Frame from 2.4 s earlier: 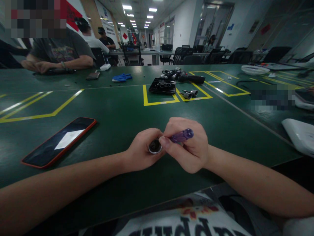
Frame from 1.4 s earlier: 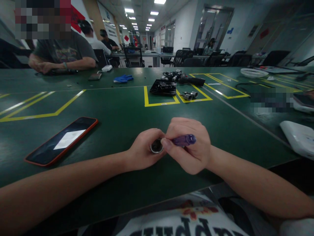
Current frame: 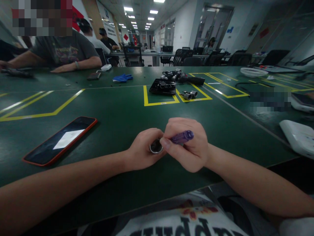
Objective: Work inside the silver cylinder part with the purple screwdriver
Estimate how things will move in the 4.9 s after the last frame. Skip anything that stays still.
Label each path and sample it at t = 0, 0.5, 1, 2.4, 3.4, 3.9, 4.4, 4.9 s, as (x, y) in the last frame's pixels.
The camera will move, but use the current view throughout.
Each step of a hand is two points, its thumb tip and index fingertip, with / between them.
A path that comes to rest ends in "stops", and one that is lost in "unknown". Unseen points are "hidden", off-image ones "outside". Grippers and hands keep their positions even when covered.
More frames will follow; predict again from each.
purple screwdriver: (175, 139) (177, 136) (176, 140) (173, 137) (173, 131) stops
right hand: (165, 141)/(169, 152) (167, 139)/(172, 148) (164, 142)/(168, 151) (163, 139)/(166, 147) (161, 133)/(165, 142) (161, 134)/(166, 144) (162, 131)/(166, 141) (161, 133)/(164, 142)

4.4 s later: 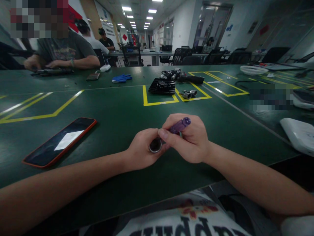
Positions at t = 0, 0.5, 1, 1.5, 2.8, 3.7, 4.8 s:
purple screwdriver: (173, 130) (173, 130) (172, 128) (173, 121) (181, 130) (178, 127) (179, 127)
right hand: (160, 131)/(165, 141) (159, 132)/(163, 142) (160, 128)/(164, 139) (161, 122)/(166, 133) (161, 123)/(177, 138) (160, 118)/(175, 135) (160, 120)/(175, 136)

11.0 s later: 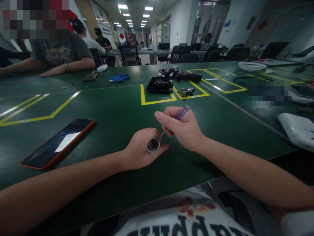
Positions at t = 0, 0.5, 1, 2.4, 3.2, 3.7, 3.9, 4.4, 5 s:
purple screwdriver: (173, 123) (173, 126) (173, 122) (176, 127) (175, 136) (173, 126) (175, 131) (173, 124) (172, 127)
right hand: (153, 113)/(169, 131) (153, 119)/(168, 135) (155, 113)/(170, 130) (159, 116)/(173, 135) (152, 133)/(173, 146) (154, 119)/(172, 135) (154, 124)/(171, 140) (154, 117)/(170, 135) (152, 121)/(170, 137)

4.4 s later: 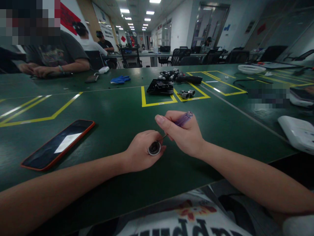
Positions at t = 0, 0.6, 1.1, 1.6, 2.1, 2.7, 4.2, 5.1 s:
silver cylinder part: (154, 148) (154, 149) (154, 148) (154, 149) (154, 148) (153, 146) (149, 142) (149, 142)
purple screwdriver: (174, 127) (173, 129) (174, 129) (174, 127) (175, 129) (178, 128) (172, 160) (173, 161)
left hand: (164, 147)/(160, 147) (163, 146)/(161, 146) (164, 147)/(161, 147) (164, 147)/(161, 146) (165, 147)/(162, 146) (164, 145)/(159, 146) (160, 142)/(154, 144) (161, 141)/(154, 145)
right hand: (155, 119)/(171, 137) (153, 123)/(171, 139) (155, 121)/(171, 137) (155, 119)/(172, 135) (155, 119)/(173, 136) (159, 118)/(173, 137) (157, 161)/(172, 165) (158, 165)/(171, 166)

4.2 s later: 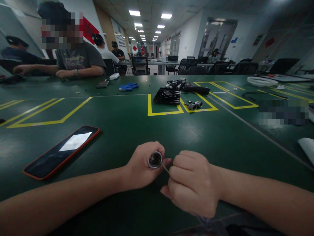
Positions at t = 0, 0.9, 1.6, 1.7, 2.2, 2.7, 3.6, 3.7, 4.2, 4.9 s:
right hand: (164, 189)/(181, 193) (165, 193)/(179, 194) (165, 198)/(181, 196) (165, 198)/(179, 195) (164, 190)/(175, 190) (164, 193)/(177, 194) (166, 193)/(179, 193) (166, 193)/(179, 193) (164, 196)/(179, 198) (165, 191)/(179, 194)

